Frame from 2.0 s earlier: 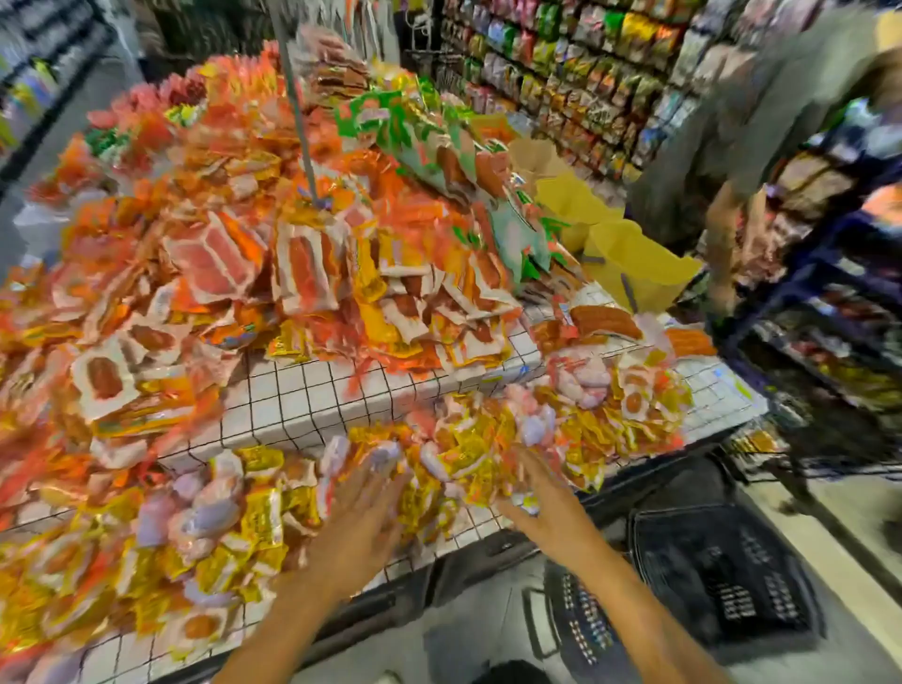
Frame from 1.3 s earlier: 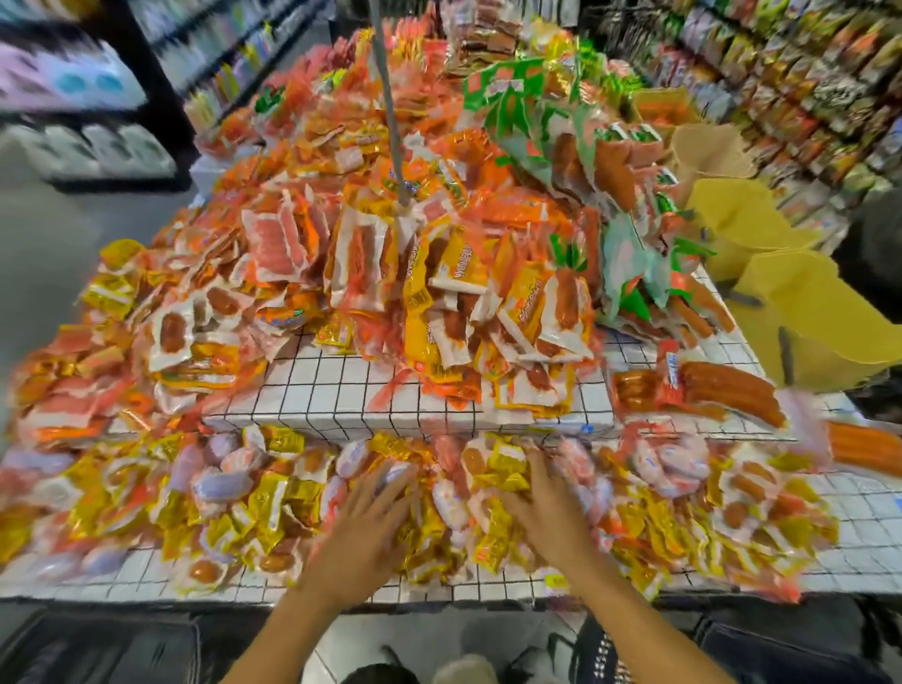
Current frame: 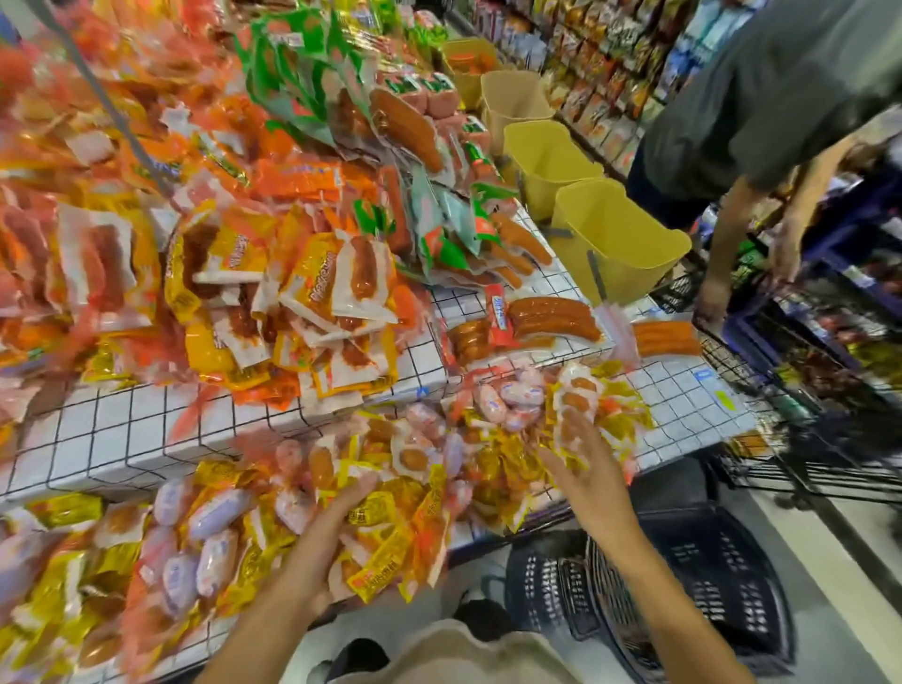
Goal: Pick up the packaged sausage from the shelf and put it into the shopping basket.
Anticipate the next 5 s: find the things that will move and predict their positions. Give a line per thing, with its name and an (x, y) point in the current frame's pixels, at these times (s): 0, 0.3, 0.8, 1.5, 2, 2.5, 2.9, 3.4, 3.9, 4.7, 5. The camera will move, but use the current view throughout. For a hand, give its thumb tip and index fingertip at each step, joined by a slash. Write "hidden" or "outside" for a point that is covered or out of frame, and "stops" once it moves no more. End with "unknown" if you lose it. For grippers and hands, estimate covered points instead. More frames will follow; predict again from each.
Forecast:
net bag of yellow sausage packets: (388, 515) (471, 491) (509, 471) (510, 447) (571, 480) (718, 560) (695, 581) (632, 567) (605, 563) (595, 566) (595, 566)
net bag of yellow sausage packets: (595, 416) (586, 412) (590, 411) (690, 401) (750, 556) (835, 678) (777, 683) (656, 627) (618, 617) (608, 611) (608, 611)
left hand: (377, 484)/(397, 483) (473, 455)/(489, 460) (509, 434)/(519, 433) (511, 406)/(522, 406) (589, 452)/(593, 469) (743, 544)/(736, 548) (712, 574)/(715, 586) (651, 568)/(640, 562) (611, 570)/(605, 557) (669, 557)/(675, 538) (741, 565)/(738, 538)
right hand: (541, 449)/(560, 406) (571, 424)/(613, 382) (577, 410)/(594, 394) (720, 390)/(728, 382) (804, 569)/(798, 558) outside/(879, 682) outside/(810, 674) (677, 623)/(668, 623) (637, 618)/(627, 621) (689, 599)/(701, 591) (793, 624)/(799, 608)

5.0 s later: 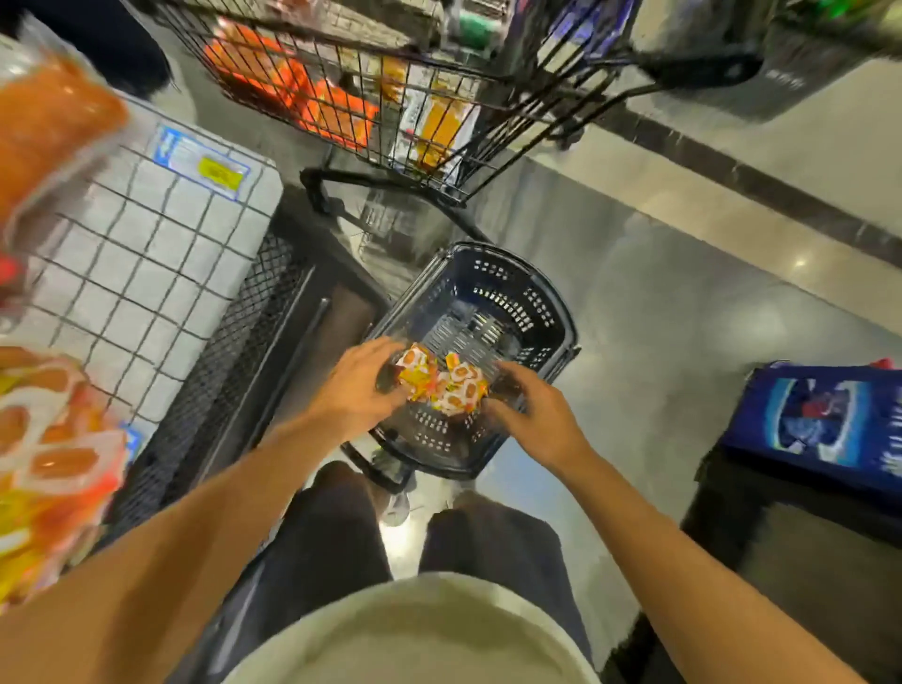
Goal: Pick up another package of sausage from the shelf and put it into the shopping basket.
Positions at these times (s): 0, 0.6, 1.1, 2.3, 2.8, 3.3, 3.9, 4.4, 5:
left hand: (405, 389)/(401, 344) (266, 636)/(245, 566) outside outside outside outside outside unknown
right hand: (486, 405)/(498, 367) (444, 573)/(429, 512) (159, 680)/(143, 608) outside outside outside outside unknown

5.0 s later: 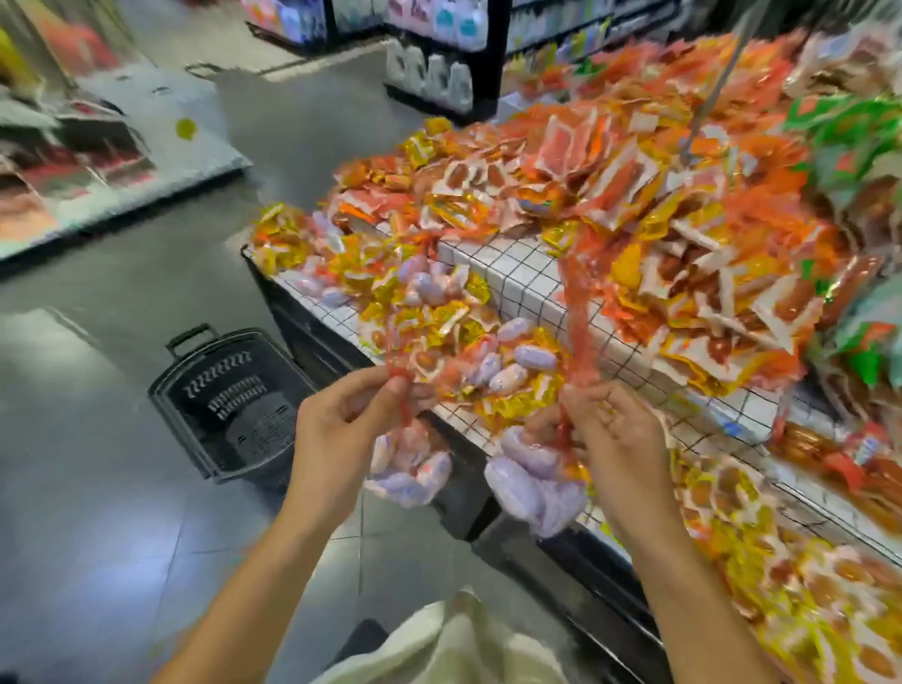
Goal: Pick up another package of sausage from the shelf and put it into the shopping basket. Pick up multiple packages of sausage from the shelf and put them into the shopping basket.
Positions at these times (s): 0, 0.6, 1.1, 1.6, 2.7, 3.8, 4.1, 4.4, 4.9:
red net of pink and lilac sausages: (406, 463) (117, 497) (130, 389) (135, 386) (263, 450) (269, 459) stops
red net of pink and lilac sausages: (536, 482) (252, 437) (232, 358) (219, 355) (286, 439) (291, 439) (291, 439) (291, 439) hidden
left hand: (400, 381)/(411, 378) (75, 440)/(87, 441) (82, 376)/(89, 377) (128, 378)/(134, 375) (257, 455)/(260, 451) (114, 362)/(115, 354) (97, 382)/(102, 364) (129, 376)/(138, 353) (282, 398)/(296, 370)
right hand: (569, 387)/(563, 408) (249, 371)/(251, 386) (218, 315)/(223, 332) (233, 335)/(228, 345) (298, 435)/(298, 436) (176, 349)/(178, 341) (176, 366)/(185, 350) (216, 395)/(240, 374) (355, 434)/(380, 406)

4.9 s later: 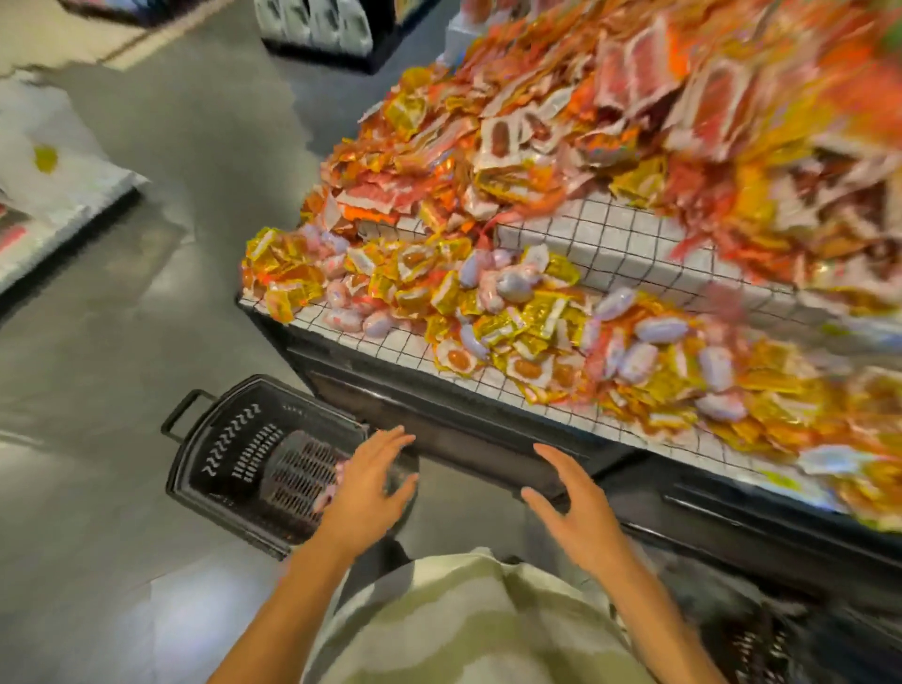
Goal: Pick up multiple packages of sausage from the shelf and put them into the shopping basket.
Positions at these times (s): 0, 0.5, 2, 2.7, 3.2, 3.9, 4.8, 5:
left hand: (411, 475)/(406, 435) (574, 513)/(581, 475) outside outside outside outside outside/(866, 406) outside
right hand: (519, 489)/(528, 445) (702, 591)/(713, 555) outside outside outside outside outside outside

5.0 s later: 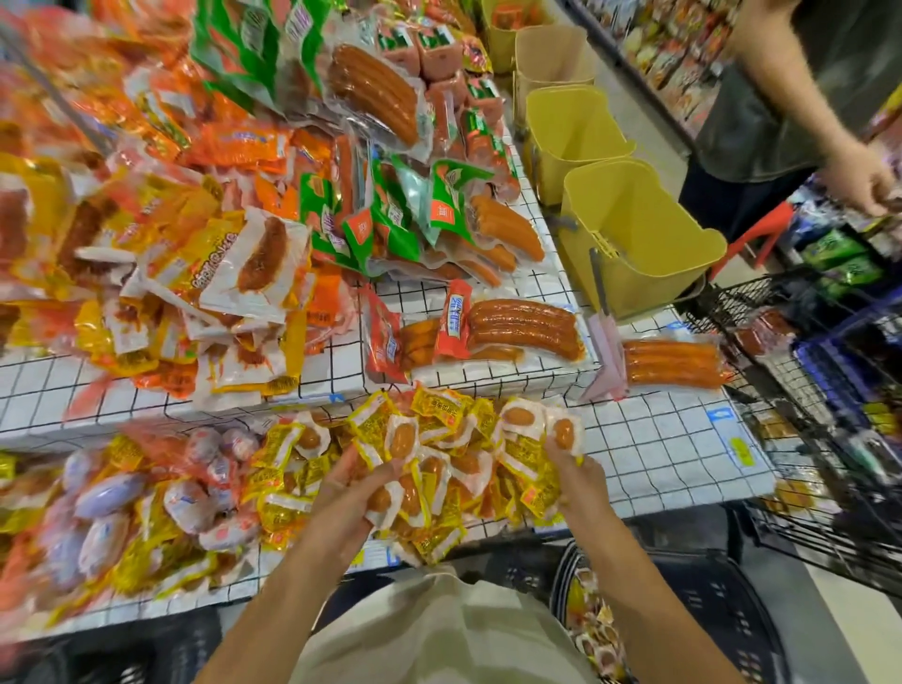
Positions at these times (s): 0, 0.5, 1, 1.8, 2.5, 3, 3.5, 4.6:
net bag of yellow sausage packets: (402, 458) (461, 461) (534, 469) outside (634, 632) (632, 607) (622, 602) (602, 610)
net bag of yellow sausage packets: (533, 454) (707, 501) (740, 633) outside outside (657, 659) (645, 651) (640, 657)
left hand: (404, 472)/(394, 442) (466, 463)/(451, 424) (537, 468)/(505, 410) outside (645, 636)/(647, 622) (644, 609)/(647, 602) (608, 604)/(613, 590) outside
right hand: (541, 443)/(536, 451) (728, 490)/(712, 503) (770, 629)/(737, 615) outside outside (663, 660)/(660, 659) (630, 665)/(635, 669) outside

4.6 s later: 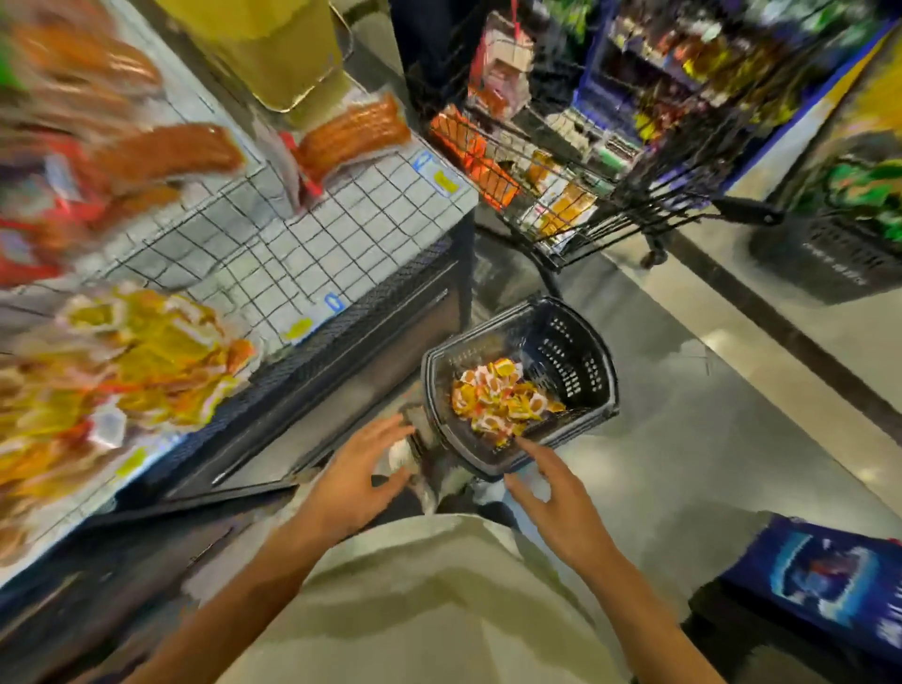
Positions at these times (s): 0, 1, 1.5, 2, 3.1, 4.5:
net bag of yellow sausage packets with barcode tag: hidden (149, 387) (149, 387) (149, 387) (94, 392) (38, 482)
net bag of yellow sausage packets: hidden (83, 330) (83, 330) (83, 330) (83, 330) (125, 364)
left hand: (410, 470)/(413, 427) (43, 639)/(33, 591) outside (11, 468)/outside (18, 489)/outside outside
right hand: (505, 481)/(514, 439) (261, 551)/(268, 498) (159, 417)/(172, 357) (114, 352)/(171, 309) (92, 316)/(92, 332) (132, 340)/(190, 319)

